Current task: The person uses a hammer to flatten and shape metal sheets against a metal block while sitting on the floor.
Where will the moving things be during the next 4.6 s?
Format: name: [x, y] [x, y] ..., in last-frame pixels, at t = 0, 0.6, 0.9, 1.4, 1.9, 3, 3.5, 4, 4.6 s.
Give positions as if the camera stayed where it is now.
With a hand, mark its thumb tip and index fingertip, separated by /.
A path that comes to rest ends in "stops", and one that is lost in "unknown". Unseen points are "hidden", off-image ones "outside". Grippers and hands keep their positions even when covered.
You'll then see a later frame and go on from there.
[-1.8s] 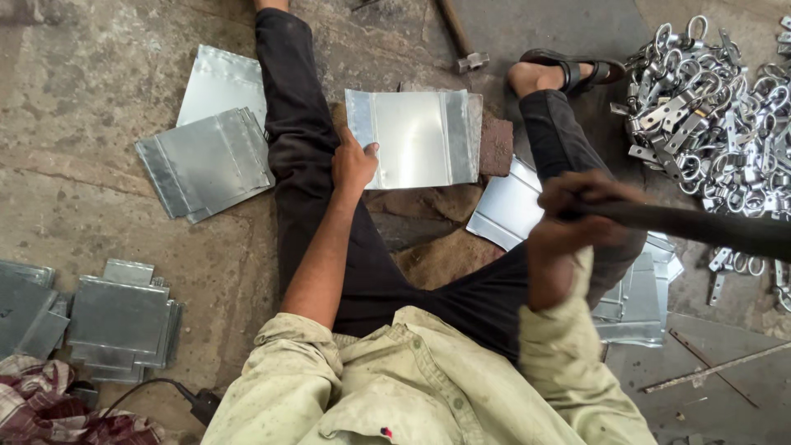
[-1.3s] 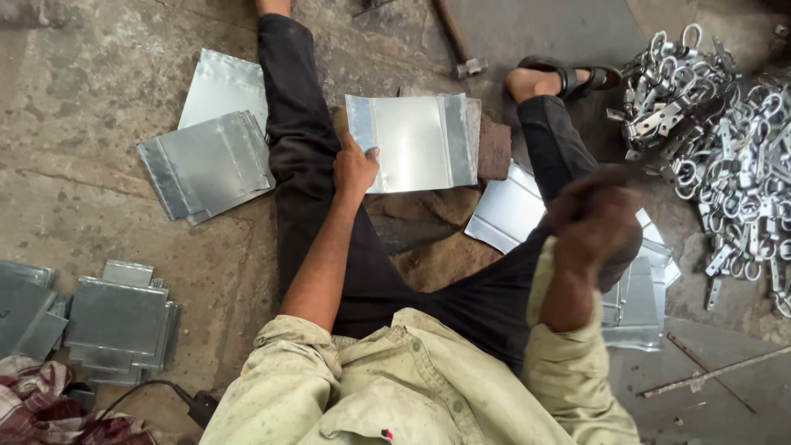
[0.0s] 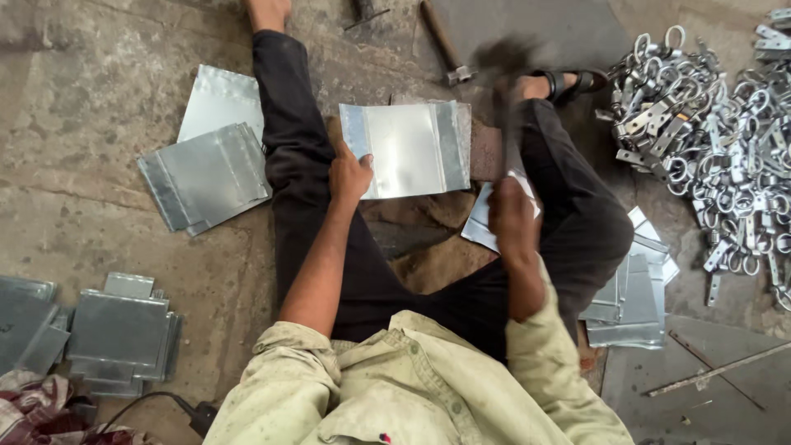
shiny metal sheet with creased edges: [404, 150] [401, 147] [404, 149] [402, 156] [383, 156] [405, 164] stops
ball-peen hammer with dark metal handle: [509, 126] [466, 146] [718, 195] [481, 149] [477, 157] [461, 166] [704, 340] [716, 124] [556, 95]
right hand: [512, 186]/[495, 196] [472, 177]/[462, 188] [668, 207]/[629, 182] [476, 195]/[467, 202] [473, 201]/[467, 203] [462, 201]/[454, 210] [586, 239]/[568, 208] [613, 183]/[585, 175] [534, 173]/[522, 178]

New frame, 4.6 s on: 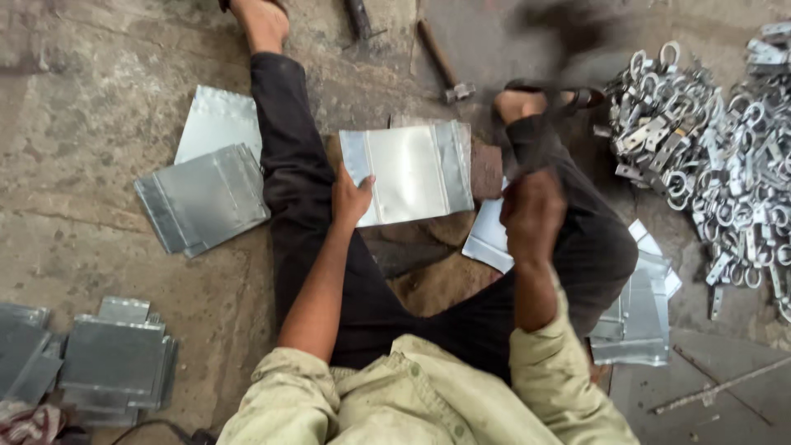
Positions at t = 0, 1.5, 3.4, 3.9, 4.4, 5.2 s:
shiny metal sheet with creased edges: [405, 174] [403, 172] [437, 169] [448, 127] [417, 141] [413, 140]
ball-peen hammer with dark metal handle: [550, 105] [660, 114] [553, 198] [546, 191] [538, 183] [474, 187]
left hand: [373, 174]/[346, 158] [368, 175]/[344, 162] [387, 181]/[368, 151] [405, 159]/[372, 132] [392, 156]/[354, 138] [393, 140]/[349, 122]
right hand: [531, 183]/[520, 189] [574, 174]/[546, 164] [529, 228]/[519, 233] unknown

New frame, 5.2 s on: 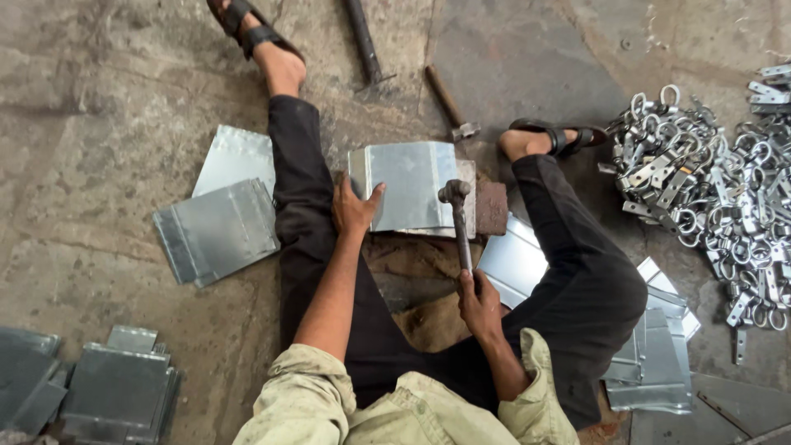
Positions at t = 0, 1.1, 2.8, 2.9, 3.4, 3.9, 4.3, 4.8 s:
ball-peen hammer with dark metal handle: [461, 231] [729, 328] [636, 167] [718, 273] [574, 153] [478, 206] [704, 244] [674, 164]
left hand: [384, 186]/[343, 170] [390, 174]/[351, 172] [382, 180]/[346, 179] [383, 180]/[345, 179] [386, 187]/[348, 185] [384, 185]/[340, 177] [385, 189]/[350, 191] [388, 194]/[352, 194]
right hand: [464, 272]/[460, 285] [608, 304]/[578, 280] [585, 271]/[560, 250] [641, 289]/[596, 250] [543, 240]/[542, 241] [494, 245]/[488, 257] [595, 236]/[563, 223] [609, 236]/[582, 219]

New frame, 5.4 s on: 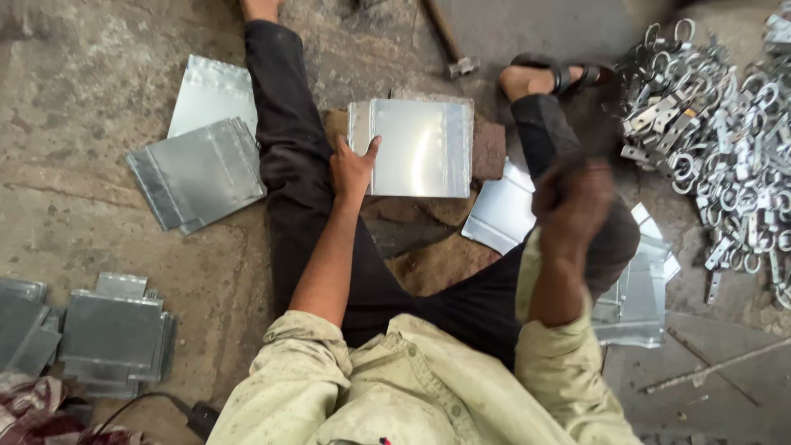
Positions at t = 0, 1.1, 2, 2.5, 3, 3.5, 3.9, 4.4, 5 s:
shiny metal sheet with creased edges: [409, 148] [414, 147] [409, 137] [411, 137] [406, 128] [406, 118] [409, 113] [415, 136] [414, 146]
ball-peen hammer with dark metal handle: [624, 87] [479, 126] [540, 139] [493, 151] [469, 166] [481, 169] [492, 170] [513, 188] [511, 191]
left hand: [382, 137]/[344, 138] [384, 134]/[343, 131] [379, 130]/[343, 135] [379, 131]/[345, 136] [375, 120]/[335, 122] [376, 113]/[339, 116] [375, 109]/[344, 119] [377, 161]/[350, 158] [394, 132]/[363, 110]
right hand: [580, 180]/[568, 174] [495, 169]/[487, 186] [501, 183]/[498, 190] [491, 189]/[483, 204] [484, 198]/[477, 208] [495, 202]/[490, 214] [496, 211]/[489, 224] [504, 211]/[496, 223] [490, 223]/[495, 225]

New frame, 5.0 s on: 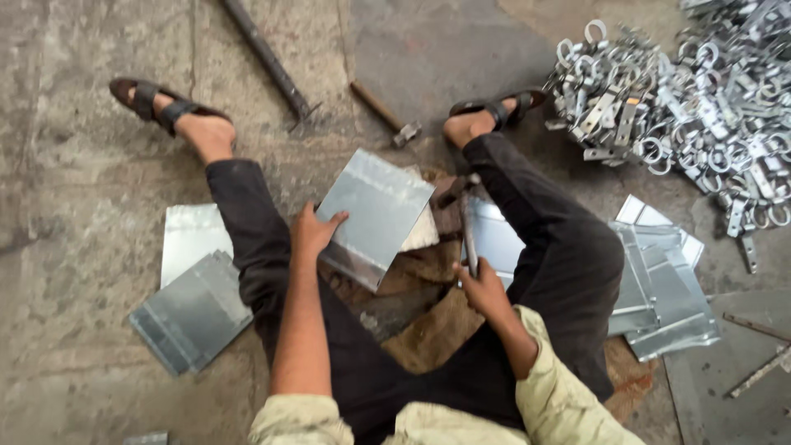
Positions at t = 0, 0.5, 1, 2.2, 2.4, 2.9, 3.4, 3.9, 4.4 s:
shiny metal sheet with creased edges: [370, 218] [350, 194] [361, 206] [367, 214] [367, 210] stops
ball-peen hammer with dark metal handle: [467, 227] [459, 213] [457, 212] [414, 214] [512, 120] [418, 185] [440, 174] [613, 161] [499, 113]
left hand: [345, 214]/[315, 203] [341, 219]/[336, 226] [332, 212]/[302, 213] [347, 221]/[309, 228] stops
right hand: [457, 264]/[467, 263] [457, 251]/[466, 241] [460, 251]/[461, 245] [435, 244]/[438, 263] [492, 209]/[481, 227] [436, 211]/[445, 233] [433, 213]/[440, 225] [535, 193]/[509, 190] [509, 189]/[487, 194]

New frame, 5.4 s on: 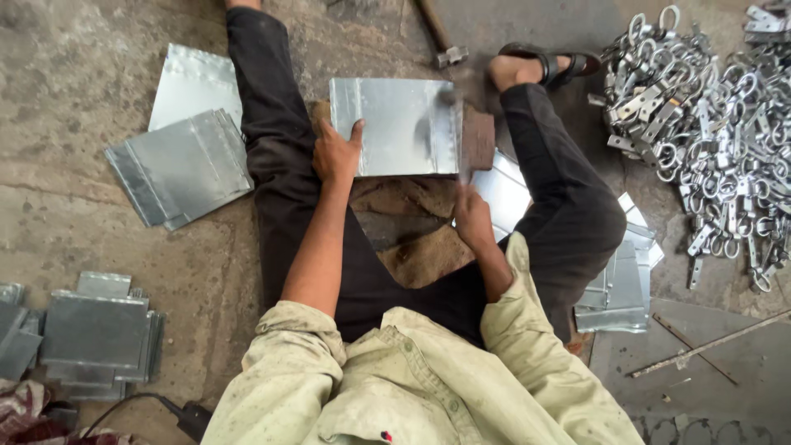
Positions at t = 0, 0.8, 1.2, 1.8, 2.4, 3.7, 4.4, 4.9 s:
shiny metal sheet with creased edges: [394, 126] [391, 125] [392, 123] [389, 120] [387, 121] [385, 121] [378, 117] [388, 123]
ball-peen hammer with dark metal handle: [459, 146] [495, 133] [577, 185] [638, 198] [686, 227] [582, 211] [448, 190] [625, 153]
left hand: [363, 124]/[322, 121] [356, 115]/[322, 112] [356, 118]/[324, 115] [352, 115]/[319, 114] [349, 115]/[318, 118] [347, 115]/[310, 115] [342, 112]/[309, 116] [347, 114]/[311, 104]
right hand: [469, 184]/[466, 191] [498, 183]/[486, 200] [519, 199]/[501, 200] [534, 216]/[520, 207] [547, 212]/[534, 204] [515, 234]/[505, 222] [459, 234]/[458, 240] [542, 193]/[524, 189]

